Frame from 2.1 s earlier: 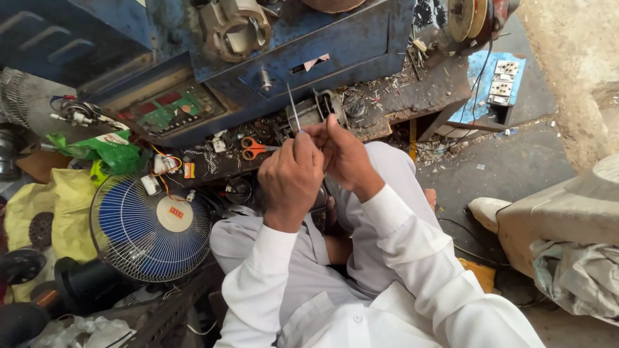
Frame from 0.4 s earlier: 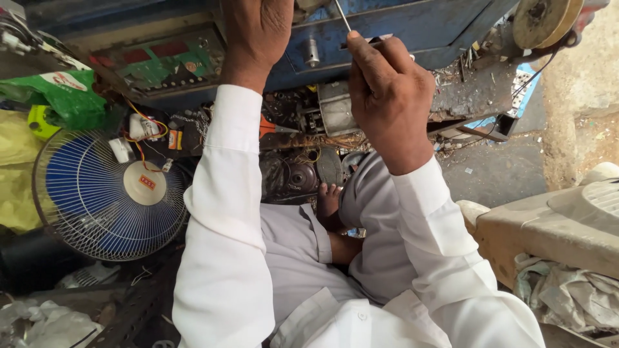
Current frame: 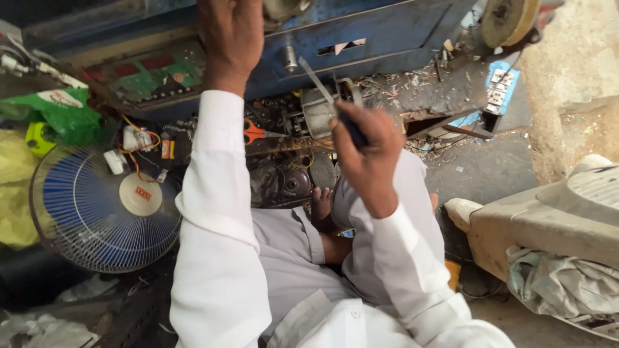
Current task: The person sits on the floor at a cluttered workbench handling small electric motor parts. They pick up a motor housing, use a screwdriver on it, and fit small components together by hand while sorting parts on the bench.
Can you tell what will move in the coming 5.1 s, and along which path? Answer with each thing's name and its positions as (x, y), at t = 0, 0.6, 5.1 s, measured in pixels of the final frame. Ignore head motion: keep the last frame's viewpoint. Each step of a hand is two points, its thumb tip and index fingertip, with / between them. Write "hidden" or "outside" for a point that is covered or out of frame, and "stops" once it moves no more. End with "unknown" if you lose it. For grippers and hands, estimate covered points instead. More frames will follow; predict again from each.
blue-handled screwdriver: (334, 103) (329, 127) (291, 43)
right hand: (338, 120)/(341, 103) (331, 135)/(334, 120) (302, 68)/(294, 42)

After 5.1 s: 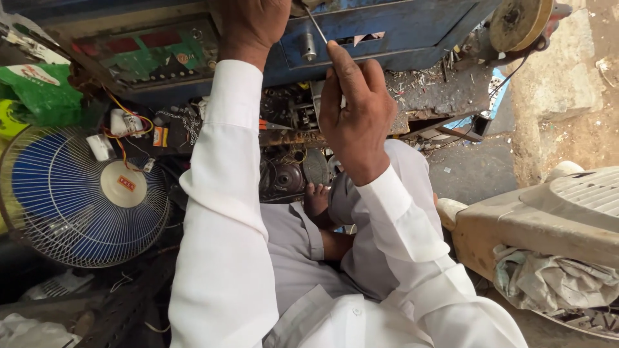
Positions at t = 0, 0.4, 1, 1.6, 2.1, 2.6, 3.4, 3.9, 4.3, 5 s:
blue-handled screwdriver: (326, 42) (332, 62) (339, 120) (296, 142) (229, 154) outside hidden hidden outside outside
small thin wire piece: hidden hidden hidden hidden hidden hidden hidden hidden (322, 160) (325, 174)
right hand: (333, 69)/(332, 42) (341, 91)/(344, 65) (344, 142)/(342, 120) (306, 160)/(299, 162) (308, 160)/(306, 153) (317, 152)/(316, 141) (316, 145)/(316, 135) (316, 144)/(317, 135) (333, 163)/(327, 144) (336, 180)/(327, 174)

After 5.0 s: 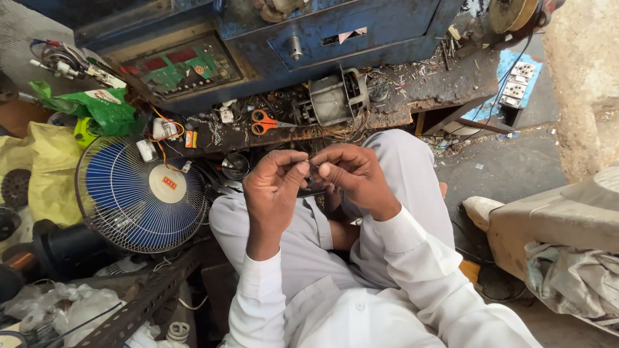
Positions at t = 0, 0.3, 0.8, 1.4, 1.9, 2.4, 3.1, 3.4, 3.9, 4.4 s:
bare grey metal stator core: (279, 8) (279, 8) (279, 8) (279, 8) (279, 8) outside outside outside outside outside
small thin wire piece: (311, 162) (310, 164) (315, 166) (313, 163) (327, 140) (334, 130) hidden hidden hidden hidden
left hand: (306, 164)/(304, 156) (305, 165)/(303, 159) (308, 171)/(307, 162) (307, 163)/(304, 158) (286, 69)/(275, 54) unknown
right hand: (322, 169)/(315, 164) (322, 171)/(316, 164) (325, 164)/(321, 166) (319, 163)/(316, 165) (333, 143)/(332, 145) (340, 134)/(339, 133) outside outside outside outside

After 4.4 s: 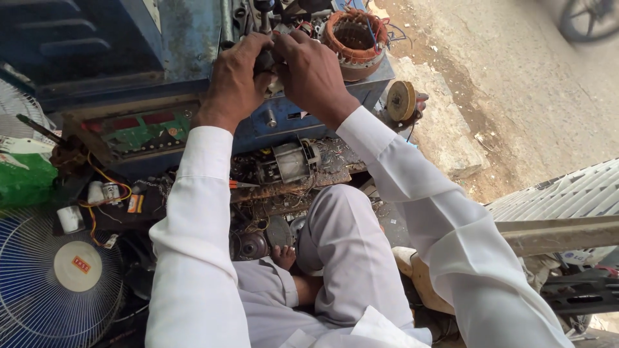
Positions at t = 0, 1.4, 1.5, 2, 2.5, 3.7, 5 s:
left hand: (276, 76)/(271, 39) (232, 36)/(230, 36) (234, 35)/(234, 44) (240, 42)/(234, 38) (245, 46)/(236, 42) (244, 44)/(237, 47) (242, 42)/(239, 50)
right hand: (278, 65)/(281, 50) (279, 62)/(266, 46) (279, 63)/(266, 46) (276, 66)/(271, 56) (273, 67)/(275, 62) (273, 58)/(273, 53) (270, 51)/(270, 47)

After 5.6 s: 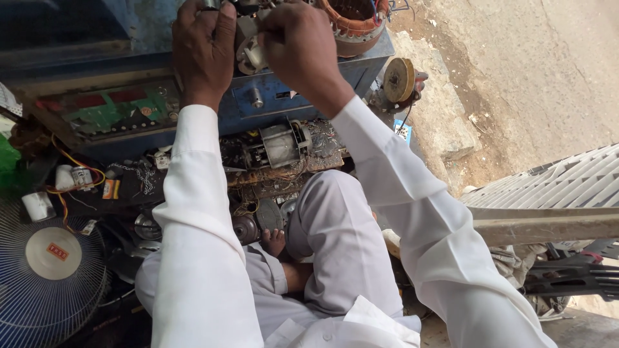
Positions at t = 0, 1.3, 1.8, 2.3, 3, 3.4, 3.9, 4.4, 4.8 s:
bare grey metal stator core: (251, 48) (272, 57) stops
left hand: (230, 13)/(226, 25) (256, 229)/(250, 215) (252, 223)/(251, 213) (255, 223)/(256, 215) (255, 221)/(247, 208) (255, 221)/(248, 209) (254, 222)/(247, 210) stops
right hand: (265, 30)/(262, 25) (260, 223)/(258, 223) (261, 227)/(260, 219) (261, 217)/(260, 215) (265, 227)/(261, 217) (264, 227)/(263, 215) (263, 227)/(263, 218) (260, 227)/(268, 212) (261, 224)/(269, 214)

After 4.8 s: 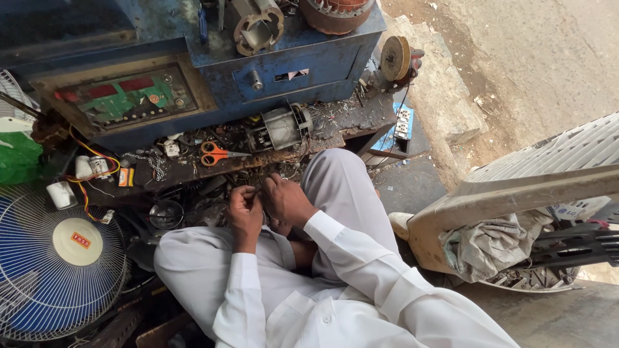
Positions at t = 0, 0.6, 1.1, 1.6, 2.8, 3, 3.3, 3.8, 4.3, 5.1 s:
left hand: (260, 193)/(253, 189) (258, 194)/(258, 186) (257, 195)/(255, 188) (254, 196)/(256, 194) (254, 195)/(248, 186) (255, 195)/(248, 187) (255, 196)/(254, 192) (256, 197)/(256, 195) (257, 196)/(256, 194) (234, 195)/(229, 192)
right hand: (263, 197)/(270, 188) (264, 196)/(267, 188) (266, 197)/(267, 194) (262, 198)/(264, 199) (258, 186)/(262, 194) (259, 185)/(263, 193) (260, 189)/(262, 196) (264, 194)/(264, 190) (262, 194)/(264, 194) (254, 194)/(260, 186)

